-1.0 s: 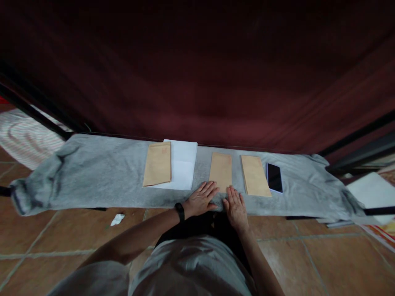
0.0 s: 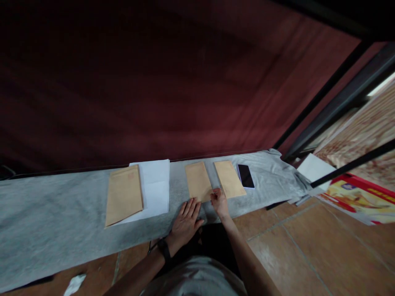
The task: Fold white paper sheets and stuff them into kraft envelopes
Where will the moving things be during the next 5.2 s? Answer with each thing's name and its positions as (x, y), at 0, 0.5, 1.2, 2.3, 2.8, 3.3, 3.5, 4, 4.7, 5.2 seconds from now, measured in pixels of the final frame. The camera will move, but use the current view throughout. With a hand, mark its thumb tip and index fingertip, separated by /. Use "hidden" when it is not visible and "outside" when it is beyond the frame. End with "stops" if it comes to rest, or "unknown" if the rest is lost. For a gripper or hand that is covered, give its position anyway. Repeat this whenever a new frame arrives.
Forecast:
kraft envelope: (199, 182) (197, 180) (197, 180) (199, 183) (199, 182) (217, 174) (224, 171) (230, 178) stops
left hand: (202, 220)/(201, 205) (202, 220)/(201, 204) (201, 220)/(201, 204) (204, 223)/(202, 206) (204, 223)/(201, 205) (201, 218)/(204, 203) (201, 217)/(204, 203) (201, 217)/(202, 204) (196, 215)/(198, 203) (165, 211)/(164, 204)
right hand: (213, 192)/(212, 191) (200, 198)/(200, 189) (199, 183)/(201, 175) (211, 199)/(212, 196) (204, 202)/(208, 203) unknown

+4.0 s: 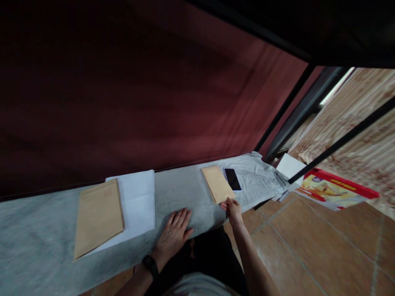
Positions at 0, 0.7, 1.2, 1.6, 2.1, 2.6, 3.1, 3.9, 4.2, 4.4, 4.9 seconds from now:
white paper sheet: (128, 208) (128, 208) (128, 208) (131, 201) (134, 200) (134, 195) (178, 203) (183, 200) stops
left hand: (191, 229)/(192, 214) (186, 226)/(188, 214) (151, 228)/(150, 220) (139, 222)/(139, 224) (132, 224)/(127, 228) (140, 221)/(140, 222) (198, 231)/(201, 230) (182, 225)/(182, 211) (192, 226)/(191, 210) (192, 228)/(190, 211) (181, 214)/(179, 200)
right hand: (227, 197)/(228, 203) (224, 200)/(225, 205) (207, 209)/(205, 208) (208, 210)/(206, 208) (208, 210)/(207, 208) (207, 209)/(206, 207) (195, 210)/(194, 210) (196, 206)/(196, 195) (191, 212)/(189, 202) (194, 212)/(194, 200) (193, 211)/(194, 199)

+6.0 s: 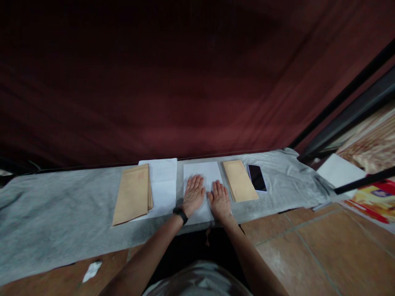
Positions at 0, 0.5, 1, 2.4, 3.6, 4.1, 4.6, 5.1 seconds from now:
left hand: (202, 189)/(202, 179) (198, 174)/(196, 166) unknown
right hand: (210, 194)/(214, 184) (210, 194)/(214, 183) (211, 194)/(214, 183) (221, 203)/(216, 193) (222, 204)/(222, 206) (222, 201)/(222, 198) (222, 201)/(222, 190) (204, 194)/(204, 185)

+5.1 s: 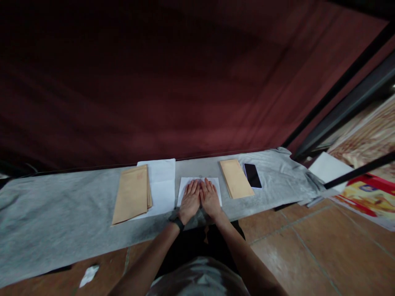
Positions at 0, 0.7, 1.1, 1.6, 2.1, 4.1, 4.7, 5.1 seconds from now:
left hand: (198, 194)/(200, 185) (200, 190)/(198, 180) (194, 192)/(191, 181) (193, 193)/(191, 182) (194, 192)/(191, 182) (205, 219)/(207, 205) (210, 200)/(211, 189) (202, 184)/(203, 174)
right hand: (202, 192)/(201, 183) (208, 193)/(212, 183) (207, 191)/(212, 181) (199, 190)/(202, 180) (210, 198)/(216, 187) (215, 201)/(215, 198) (209, 209)/(208, 197) (209, 208)/(208, 196)

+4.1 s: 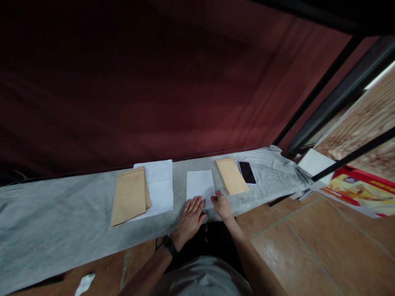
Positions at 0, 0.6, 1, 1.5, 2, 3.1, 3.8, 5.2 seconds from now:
left hand: (204, 216)/(205, 202) (207, 198)/(208, 188) (199, 183)/(200, 174) (202, 206)/(204, 194) (195, 211)/(198, 203) (192, 192)/(192, 194) (194, 199)/(194, 187) (202, 208)/(204, 196)
right hand: (213, 198)/(213, 196) (207, 206)/(206, 195) (207, 205)/(206, 194) (207, 206)/(206, 194) (207, 206)/(206, 195) (220, 196)/(223, 184) (201, 201)/(200, 192) (205, 189)/(207, 179)

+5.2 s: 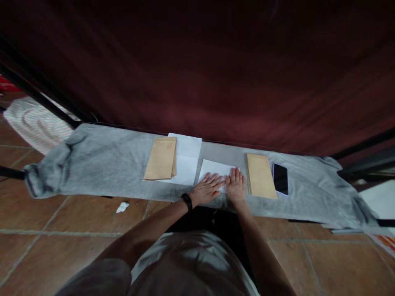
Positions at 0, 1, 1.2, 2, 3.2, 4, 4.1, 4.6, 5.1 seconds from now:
white paper sheet: (218, 175) (218, 175) (218, 175) hidden (219, 185) (222, 177) (221, 177) (222, 174) (221, 174)
left hand: (220, 194)/(225, 184) (215, 196)/(214, 181) (215, 196)/(217, 183) unknown
right hand: (228, 178)/(233, 169) (232, 205)/(236, 191) (227, 203)/(228, 190) (231, 202)/(236, 189) (231, 207)/(226, 204) (235, 187)/(233, 190) (235, 185)/(234, 187) (235, 177)/(238, 175) (230, 177)/(233, 169)

